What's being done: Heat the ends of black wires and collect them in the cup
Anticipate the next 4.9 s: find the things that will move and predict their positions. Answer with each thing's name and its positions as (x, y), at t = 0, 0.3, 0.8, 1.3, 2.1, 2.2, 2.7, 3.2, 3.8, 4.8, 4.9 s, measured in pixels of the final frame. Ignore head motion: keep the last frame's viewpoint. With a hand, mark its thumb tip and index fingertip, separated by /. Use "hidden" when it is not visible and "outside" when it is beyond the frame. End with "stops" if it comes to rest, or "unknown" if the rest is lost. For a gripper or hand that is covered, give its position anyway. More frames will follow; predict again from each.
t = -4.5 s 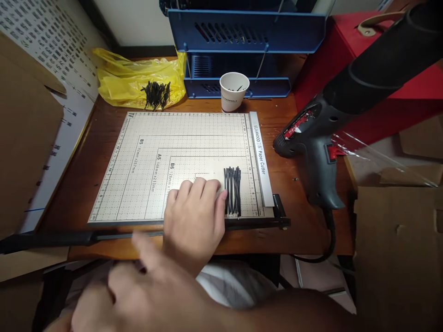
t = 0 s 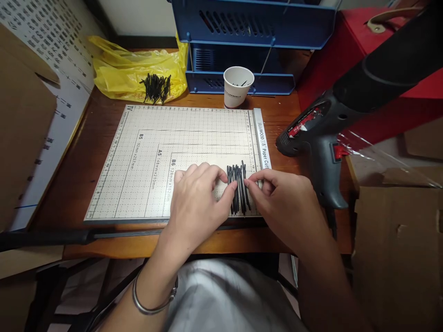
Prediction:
bundle of short black wires: (238, 188) (238, 189) (238, 188) (238, 190) (238, 189) (238, 188) (238, 189) (235, 184) (238, 174) (230, 137) (229, 129)
left hand: (232, 182)/(225, 185) (230, 181)/(225, 184) (241, 196)/(225, 187) (245, 218)/(224, 197) (234, 191)/(225, 192) (234, 189)/(225, 192) (227, 187)/(226, 189) (221, 189)/(232, 188) (218, 196)/(231, 188) (243, 145)/(260, 153) (244, 135)/(259, 139)
right hand: (250, 182)/(250, 188) (251, 187)/(251, 194) (255, 175)/(250, 172) (255, 171)/(245, 163) (249, 189)/(250, 192) (250, 188)/(251, 191) (249, 188)/(250, 194) (235, 193)/(239, 195) (253, 188)/(251, 200) (243, 163)/(234, 170) (245, 149)/(237, 158)

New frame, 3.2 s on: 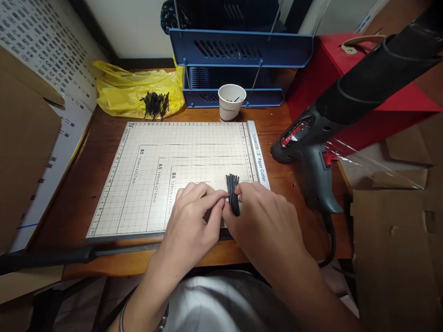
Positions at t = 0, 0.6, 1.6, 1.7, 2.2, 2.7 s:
bundle of short black wires: (233, 194) (236, 184) (226, 151) (225, 144) (234, 93) (232, 90)
left hand: (220, 200)/(231, 199) (218, 207)/(230, 198) (239, 158)/(255, 165) (239, 150)/(253, 151) (208, 196)/(215, 190) (155, 121)/(156, 121)
right hand: (234, 203)/(238, 205) (251, 197)/(250, 209) (240, 174)/(232, 181) (241, 162)/(234, 169) (230, 90)/(238, 78) (229, 79)/(238, 84)

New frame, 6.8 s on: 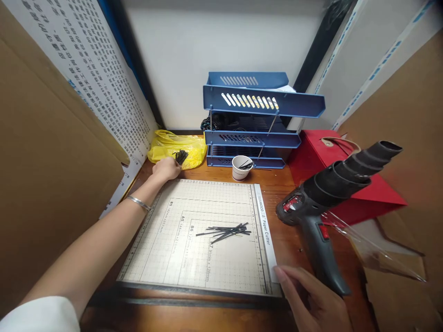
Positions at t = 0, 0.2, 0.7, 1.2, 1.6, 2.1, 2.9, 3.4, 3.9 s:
single thin black wire: hidden hidden hidden (240, 239) (245, 248) (253, 228) (259, 228) (259, 231) (258, 233)
left hand: (183, 167)/(177, 166) (200, 186)/(198, 187) (228, 236)/(225, 225) (223, 229)/(226, 230) (225, 231)/(226, 231) (228, 230)/(229, 234) (218, 206)/(217, 202) (226, 226)/(227, 227) (231, 224)/(232, 229)
right hand: (279, 273)/(273, 274) (276, 273)/(271, 272) (251, 242)/(248, 240) (252, 241)/(250, 249) (266, 256)/(268, 266) (268, 246)/(269, 253) (276, 250)/(275, 254) stops

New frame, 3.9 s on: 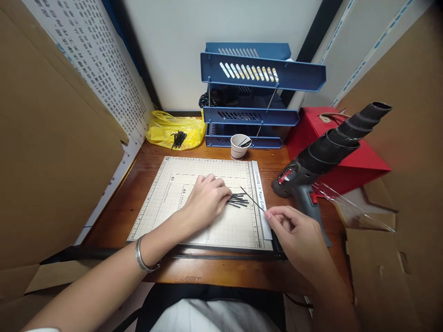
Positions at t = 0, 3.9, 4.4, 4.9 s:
left hand: (229, 194)/(230, 200) (224, 186)/(222, 187) (228, 205)/(232, 198) (246, 222)/(237, 198)

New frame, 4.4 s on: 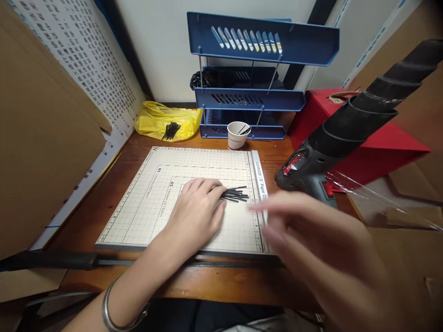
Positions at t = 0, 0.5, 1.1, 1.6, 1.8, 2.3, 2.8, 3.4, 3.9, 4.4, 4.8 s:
bundle of short black wires: (226, 195) (230, 196) (238, 203) (241, 206) (244, 206) (245, 206) (245, 206) (243, 205) (244, 205) (246, 203) (242, 204)
left hand: (223, 200)/(228, 192) (244, 220)/(234, 192) (265, 236)/(245, 197) (271, 245)/(245, 196) (276, 246)/(250, 199) (267, 235)/(247, 198) (270, 232)/(249, 194) (282, 248)/(259, 202) (256, 216)/(249, 186) (263, 225)/(256, 194) (260, 239)/(253, 208)
right hand: (268, 229)/(259, 215) (249, 193)/(245, 194) (261, 201)/(258, 204) (271, 200)/(265, 202) (270, 201)/(267, 205) (271, 200)/(266, 204) (272, 200)/(266, 201) (272, 201)/(267, 202) (271, 201)/(266, 202) (274, 201)/(268, 202) (263, 207)/(256, 212)

